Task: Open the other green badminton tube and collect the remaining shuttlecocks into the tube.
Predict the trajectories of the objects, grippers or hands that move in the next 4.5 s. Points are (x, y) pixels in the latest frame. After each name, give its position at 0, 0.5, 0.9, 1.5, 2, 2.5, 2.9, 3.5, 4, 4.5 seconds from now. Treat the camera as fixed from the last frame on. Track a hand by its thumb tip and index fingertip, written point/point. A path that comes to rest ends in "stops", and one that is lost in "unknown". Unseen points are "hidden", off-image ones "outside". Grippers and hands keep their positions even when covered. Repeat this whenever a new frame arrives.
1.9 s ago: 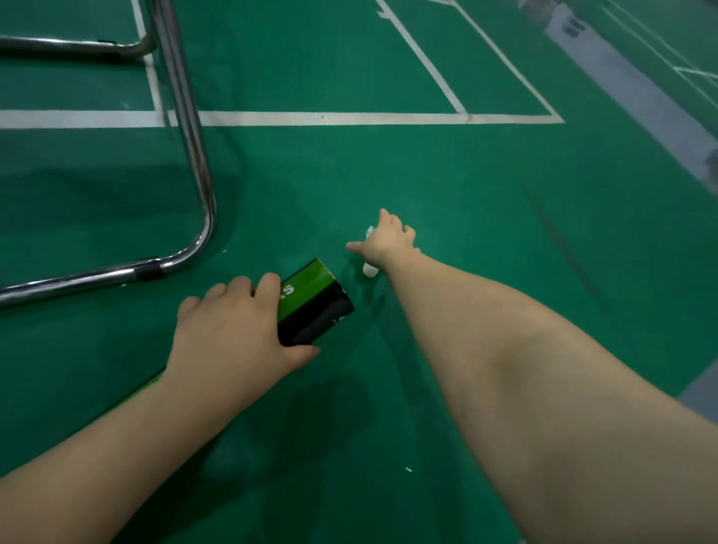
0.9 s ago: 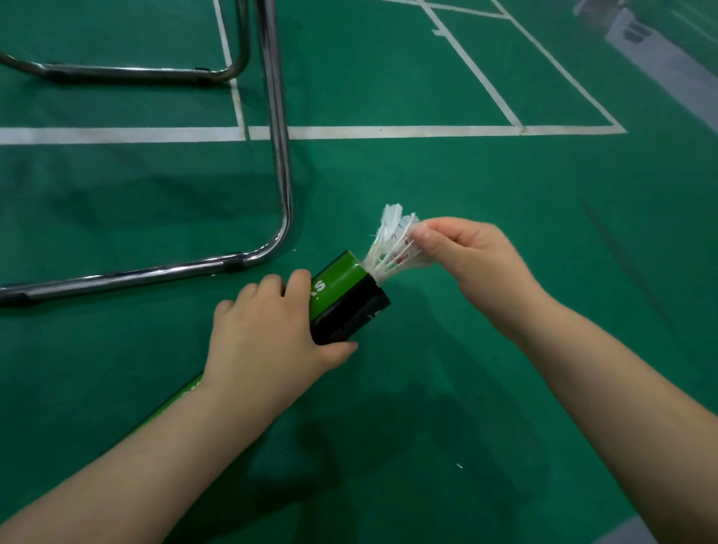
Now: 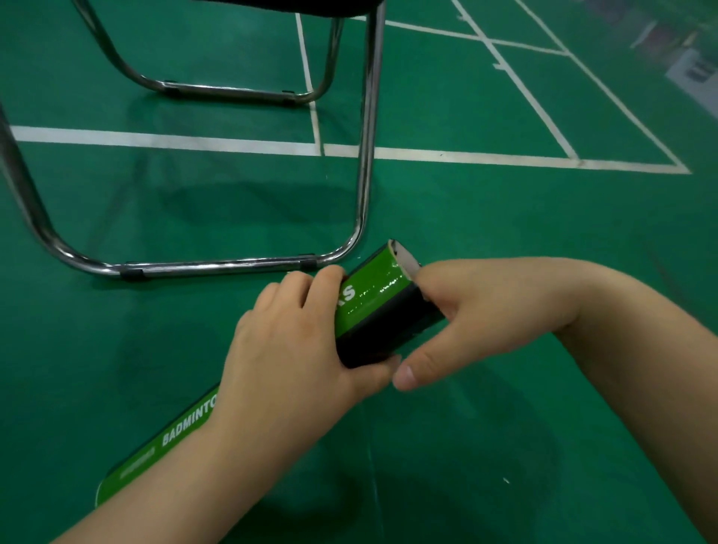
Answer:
green and black badminton tube: (275, 376) (147, 367) hidden hidden hidden outside outside outside outside outside
left hand: (396, 363)/(341, 284) (303, 364)/(239, 220) unknown
right hand: (388, 393)/(361, 365) (141, 310)/(251, 321) unknown

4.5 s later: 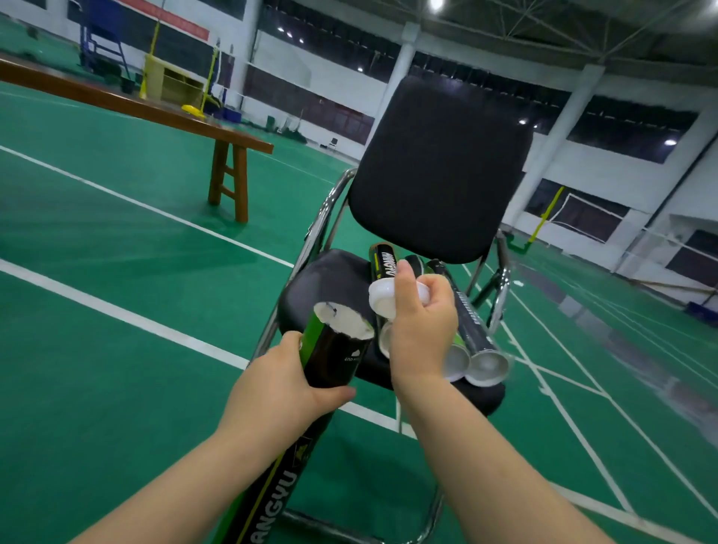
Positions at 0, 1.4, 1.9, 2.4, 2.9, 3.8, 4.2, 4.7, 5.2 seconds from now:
green and black badminton tube: (294, 443) outside outside outside outside outside outside outside outside
white plastic tube cap: (395, 296) (507, 418) (431, 495) outside outside outside outside outside (385, 533)
left hand: (357, 381)/(317, 349) outside/(476, 501) outside/(438, 537) outside outside outside outside outside outside/(383, 543)
right hand: (400, 261)/(405, 293) (494, 480)/(471, 375) outside/(386, 469) outside/(316, 525) outside/(300, 526) (376, 515)/(357, 529) (374, 531)/outside (362, 535)/(349, 539) outside/(382, 535)

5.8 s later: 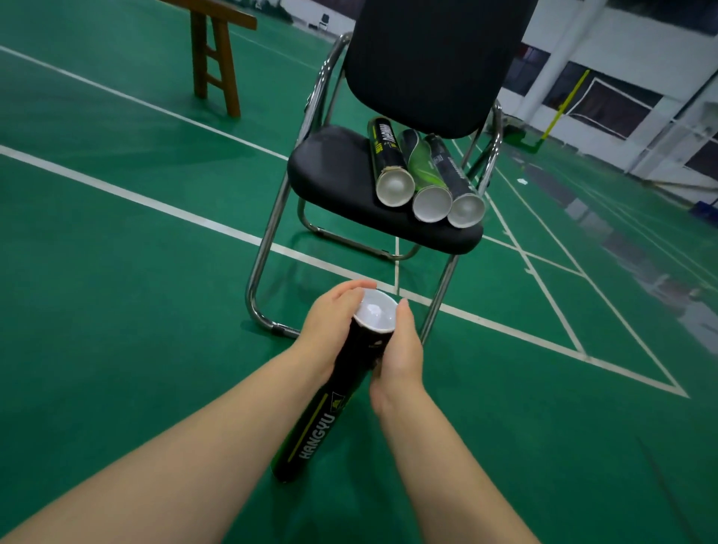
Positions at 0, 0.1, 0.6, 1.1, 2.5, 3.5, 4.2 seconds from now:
green and black badminton tube: (334, 395) (335, 394) (338, 398) (336, 398) (384, 309) (417, 120) (368, 150)
white plastic tube cap: (376, 311) (377, 310) (378, 312) (371, 311) (384, 306) (397, 195) (352, 198)
left hand: (361, 292)/(379, 286) (361, 292)/(378, 284) (366, 296)/(384, 292) (358, 294)/(371, 301) (412, 297)/(407, 266) (437, 205)/(424, 125) (371, 205)/(365, 153)
right hand: (391, 302)/(364, 303) (389, 303)/(368, 306) (391, 309)/(372, 308) (369, 291)/(366, 303) (353, 337)/(345, 280) (378, 204)/(400, 139) (353, 209)/(360, 162)

